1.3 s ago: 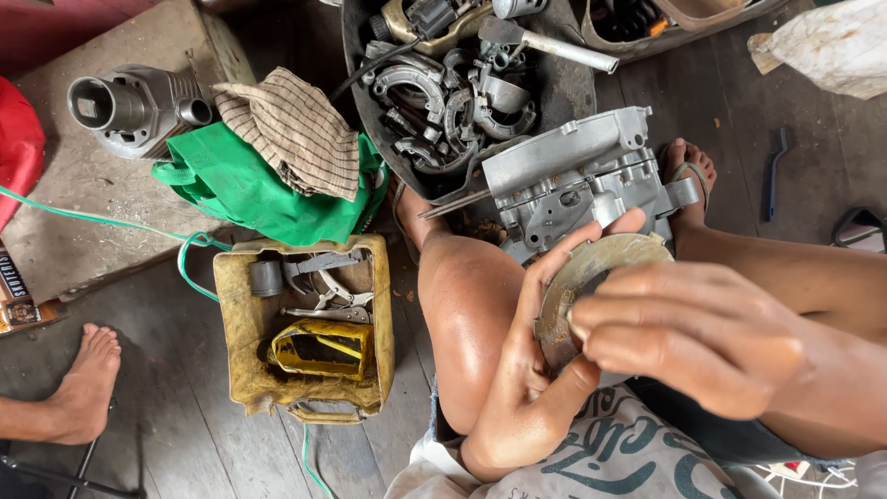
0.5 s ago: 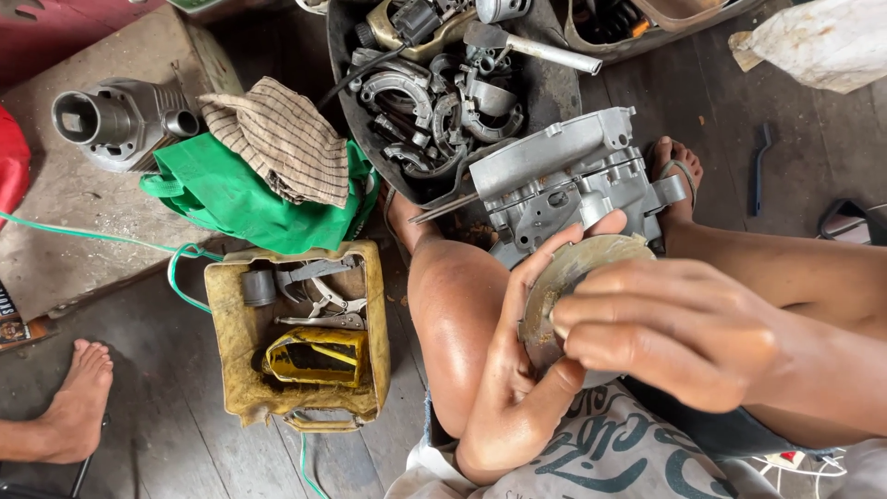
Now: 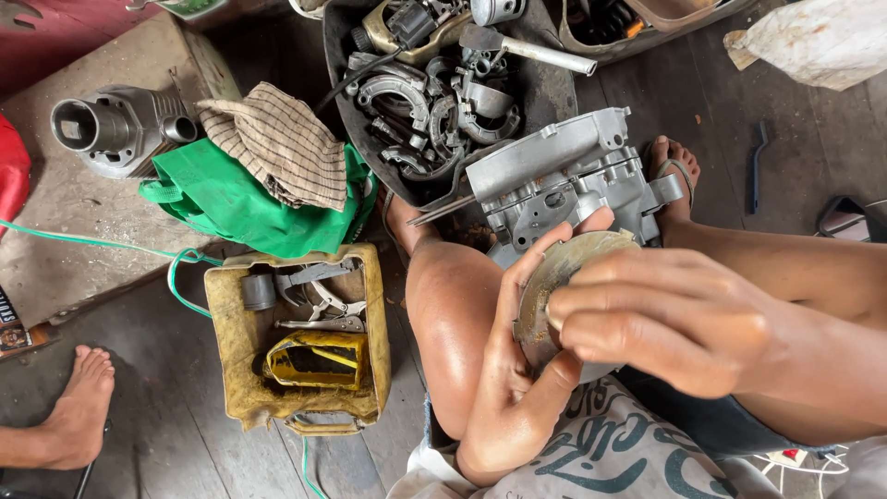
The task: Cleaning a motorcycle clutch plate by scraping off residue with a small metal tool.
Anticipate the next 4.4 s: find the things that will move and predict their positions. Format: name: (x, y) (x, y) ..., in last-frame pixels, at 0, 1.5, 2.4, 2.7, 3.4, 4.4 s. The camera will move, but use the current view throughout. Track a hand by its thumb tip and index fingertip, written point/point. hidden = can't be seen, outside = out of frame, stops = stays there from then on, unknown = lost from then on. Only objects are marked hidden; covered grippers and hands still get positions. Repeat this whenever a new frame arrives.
ring-shaped metal clutch plate: (582, 305) (588, 310) (607, 321) (612, 326) (603, 294) (605, 293)
small thin metal scraper blade: hidden hidden (656, 319) (642, 324) (612, 335) (562, 341)
left hand: (579, 368)/(564, 233) (584, 361)/(573, 235) (579, 389)/(592, 236) (583, 387)/(602, 246) (598, 360)/(584, 223) (586, 373)/(588, 233)
right hand: (572, 355)/(577, 326) (605, 371)/(603, 337) (686, 330)/(724, 302) (774, 280)/(791, 257) (655, 340)/(634, 326) (594, 377)/(611, 355)

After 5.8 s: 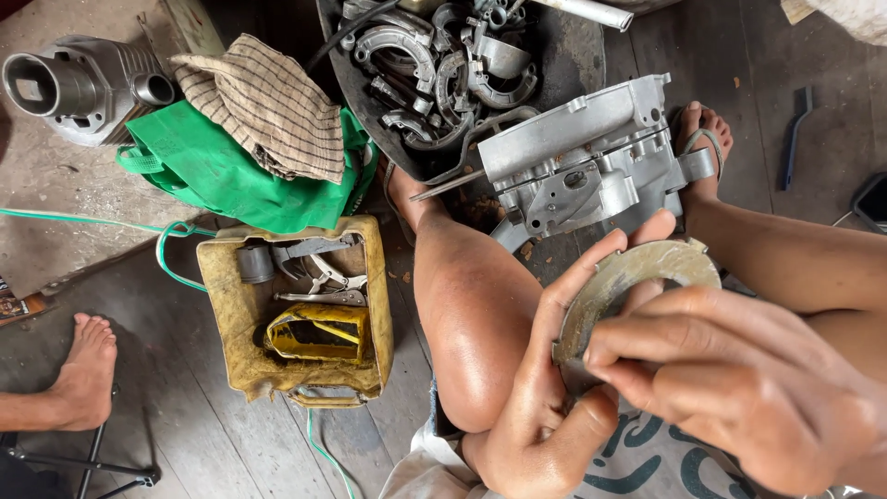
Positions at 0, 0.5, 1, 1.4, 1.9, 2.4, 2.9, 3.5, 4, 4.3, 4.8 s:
small thin metal scraper blade: (578, 360) (582, 332) (591, 319) (589, 318) (579, 319) (577, 344) (573, 353) (578, 322) (575, 317) (575, 307) (576, 327)
left hand: (606, 403)/(618, 249) (600, 395)/(607, 242) (610, 396)/(619, 242) (606, 397)/(621, 244) (597, 399)/(617, 236) (600, 392)/(618, 235) (598, 392)/(613, 240) (603, 387)/(609, 228) (603, 382)/(609, 226) (601, 391)/(612, 228) (607, 396)/(609, 229)
right hand: (606, 381)/(660, 389) (608, 362)/(664, 386) (616, 362)/(665, 377) (617, 358)/(673, 370) (612, 349)/(663, 362) (622, 366)/(667, 375) (626, 393)/(664, 388) (595, 348)/(669, 369) (598, 348)/(674, 370) (610, 336)/(682, 361) (595, 334)/(682, 362)

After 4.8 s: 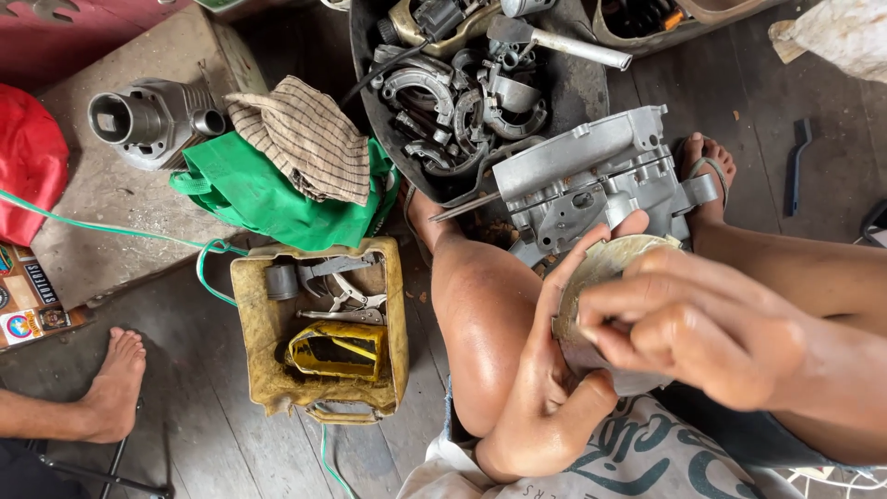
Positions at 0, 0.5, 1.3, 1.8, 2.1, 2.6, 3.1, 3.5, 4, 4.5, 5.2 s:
small thin metal scraper blade: (575, 323) (572, 325) (570, 329) (568, 341) (565, 347) (558, 339) (563, 322) (562, 331) (556, 329) (554, 339) (555, 317)
left hand: (603, 386)/(601, 235) (599, 387)/(605, 235) (592, 381)/(596, 237) (598, 379)/(599, 237) (600, 376)/(603, 240) (591, 383)/(597, 241) (588, 382)/(597, 242) (594, 378)/(601, 241) (591, 382)/(593, 239) (590, 390)/(590, 240) (582, 381)/(584, 239)
right hand: (593, 331)/(668, 351) (611, 344)/(654, 354) (605, 338)/(663, 357) (595, 342)/(665, 360) (594, 349)/(656, 370) (589, 335)/(653, 358) (587, 324)/(658, 347) (588, 337)/(648, 351) (586, 331)/(636, 341) (580, 335)/(648, 351) (574, 321)/(632, 336)

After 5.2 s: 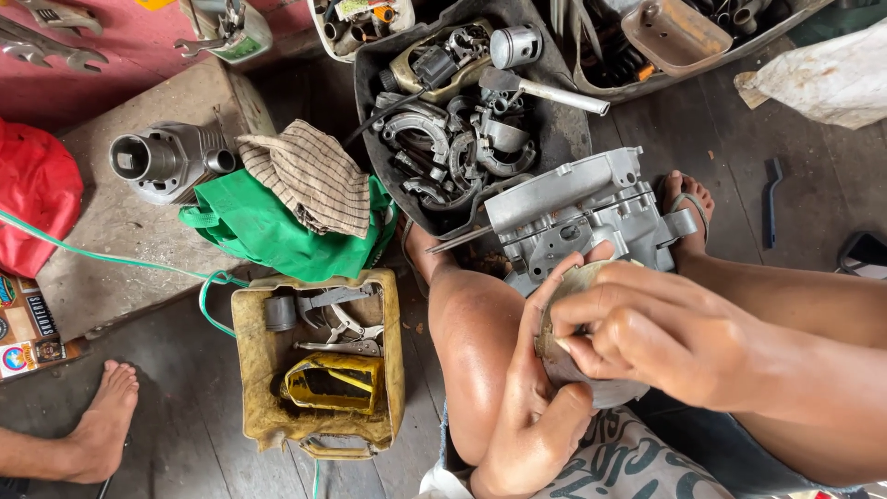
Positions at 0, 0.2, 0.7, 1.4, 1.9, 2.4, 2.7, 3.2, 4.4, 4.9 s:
small thin metal scraper blade: (552, 337) (553, 330) (557, 337) (555, 352) (553, 354) (550, 360) (553, 356) (556, 346) (544, 338) (547, 338)
right hand: (570, 341)/(622, 353) (572, 343)/(628, 357) (572, 344)/(634, 358) (575, 353)/(625, 361) (571, 352)/(628, 363) (573, 362)/(629, 371) (573, 362)/(626, 368) (580, 355)/(634, 358) (568, 354)/(630, 356) (570, 354)/(628, 356)

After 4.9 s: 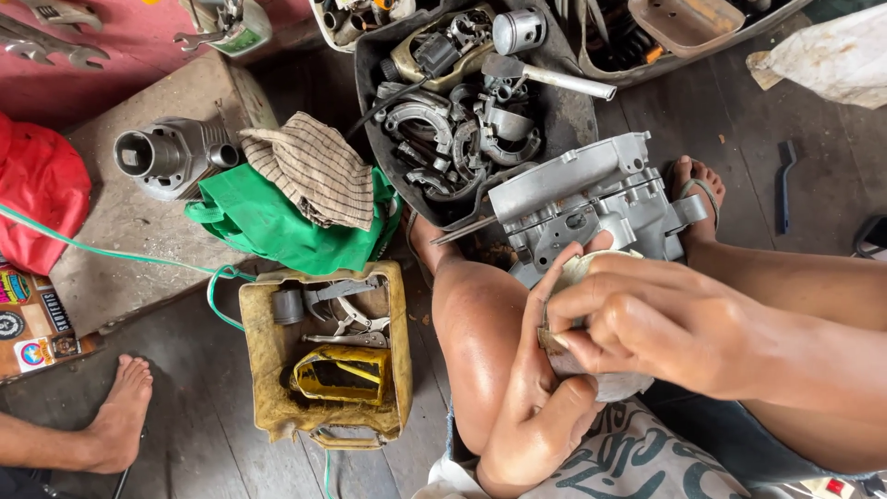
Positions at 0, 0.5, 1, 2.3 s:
ring-shaped metal clutch plate: (601, 326) (613, 322) (616, 323) (623, 329)
small thin metal scraper blade: (546, 330) (556, 326) (559, 325) (566, 332)
left hand: (586, 394)/(577, 255) (595, 394)/(588, 254) (598, 392)/(594, 250) (603, 398)/(603, 254)
right hand: (570, 345)/(629, 347) (577, 343)/(641, 350) (579, 342)/(640, 349) (587, 343)/(647, 355)

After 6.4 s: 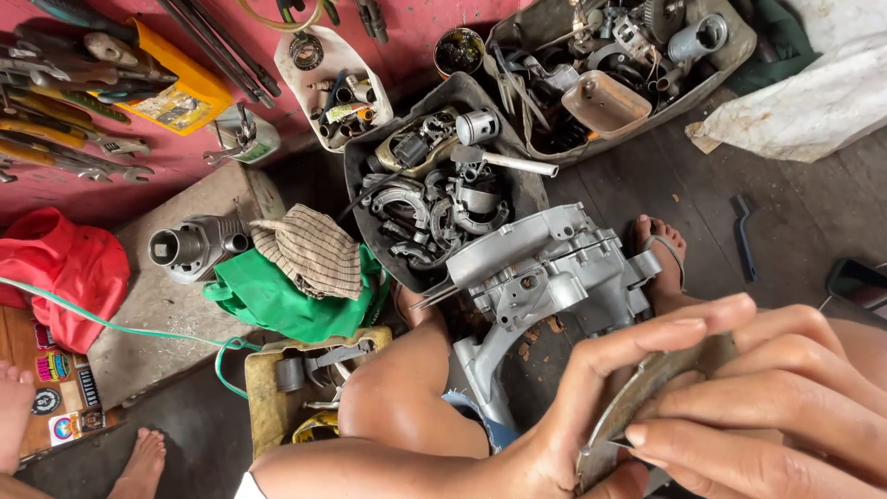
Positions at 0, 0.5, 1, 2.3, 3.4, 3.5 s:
small thin metal scraper blade: (621, 444) (616, 437) (618, 426) (590, 433) (597, 417) (589, 429)
left hand: (681, 464)/(687, 325) outside/(642, 294) (623, 492)/(649, 315) (646, 315)/(699, 368) (642, 443)/(643, 327) (682, 423)/(670, 323)
right hand: (737, 419)/(794, 431) (620, 448)/(629, 422) (630, 437)/(656, 429) (606, 469)/(610, 430) (613, 457)/(617, 413) (607, 464)/(610, 426)

